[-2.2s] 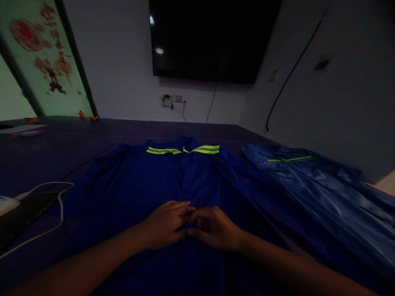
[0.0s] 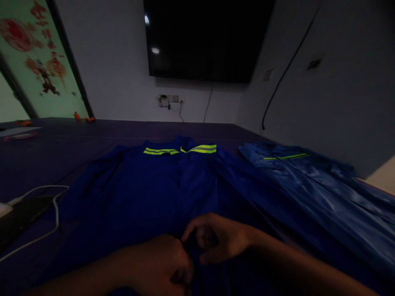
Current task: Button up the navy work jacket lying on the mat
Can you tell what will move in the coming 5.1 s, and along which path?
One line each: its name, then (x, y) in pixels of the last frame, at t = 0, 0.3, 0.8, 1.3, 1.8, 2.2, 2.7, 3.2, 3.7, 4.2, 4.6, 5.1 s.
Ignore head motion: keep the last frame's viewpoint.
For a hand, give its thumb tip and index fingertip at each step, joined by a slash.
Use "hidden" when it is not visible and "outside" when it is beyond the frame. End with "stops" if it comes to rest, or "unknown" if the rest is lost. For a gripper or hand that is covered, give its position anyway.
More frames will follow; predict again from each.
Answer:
left hand: (183, 294)/outside (190, 248)/(178, 250) (198, 210)/(190, 217) (194, 233)/(184, 239) (185, 225)/(182, 234) (189, 220)/(186, 229) (189, 219)/(184, 228) (188, 218)/(183, 228) (189, 221)/(185, 228) (186, 227)/(187, 230) (187, 227)/(191, 216) (188, 227)/(196, 211)
right hand: (204, 270)/(183, 243) (210, 248)/(186, 215) (203, 211)/(194, 191) (197, 217)/(191, 201) (194, 230)/(184, 208) (200, 234)/(183, 212) (193, 223)/(188, 198) (194, 225)/(184, 203) (190, 225)/(185, 205) (191, 224)/(186, 204) (191, 224)/(185, 206) (191, 225)/(186, 200)

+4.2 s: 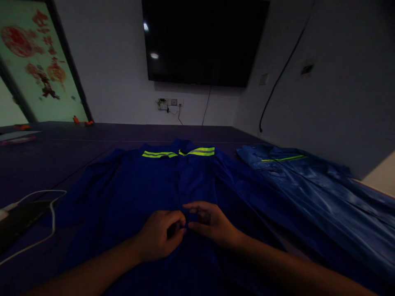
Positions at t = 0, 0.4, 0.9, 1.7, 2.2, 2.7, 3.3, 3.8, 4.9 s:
left hand: (183, 230)/(184, 233) (185, 231)/(189, 220) (186, 231)/(193, 214) (184, 231)/(187, 224) (179, 232)/(190, 225) (182, 234)/(191, 225) (179, 228)/(191, 227) (176, 225)/(190, 227) (179, 225)/(188, 225)

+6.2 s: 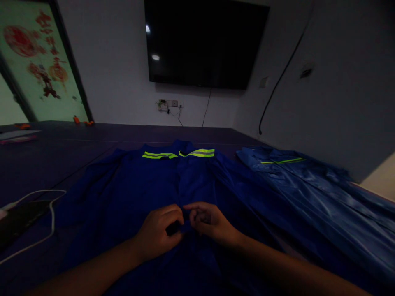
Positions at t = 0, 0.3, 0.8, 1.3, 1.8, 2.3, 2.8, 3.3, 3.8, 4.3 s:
left hand: (179, 231)/(183, 229) (180, 232)/(182, 230) (179, 232)/(183, 229) (180, 231)/(182, 231) (181, 230)/(181, 233) (177, 231)/(182, 233) (178, 232)/(184, 235) (176, 234)/(186, 238) (178, 236)/(185, 243) (183, 241)/(185, 243)

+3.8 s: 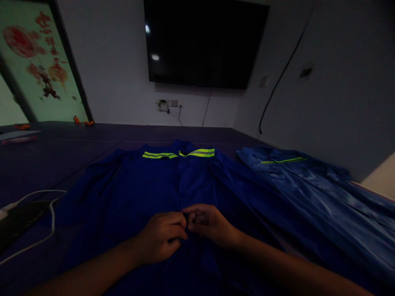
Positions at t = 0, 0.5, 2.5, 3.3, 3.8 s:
navy work jacket with reflective stripes: (180, 210) (181, 209) (179, 207) (179, 207) (180, 198)
left hand: (179, 235)/(186, 243) (183, 241)/(186, 243) outside/(75, 255) (152, 145)/(153, 140) (144, 149)/(143, 147)
right hand: (187, 230)/(181, 214) (189, 229)/(182, 215) (302, 248)/(288, 240) (203, 146)/(201, 145) (207, 153)/(208, 147)

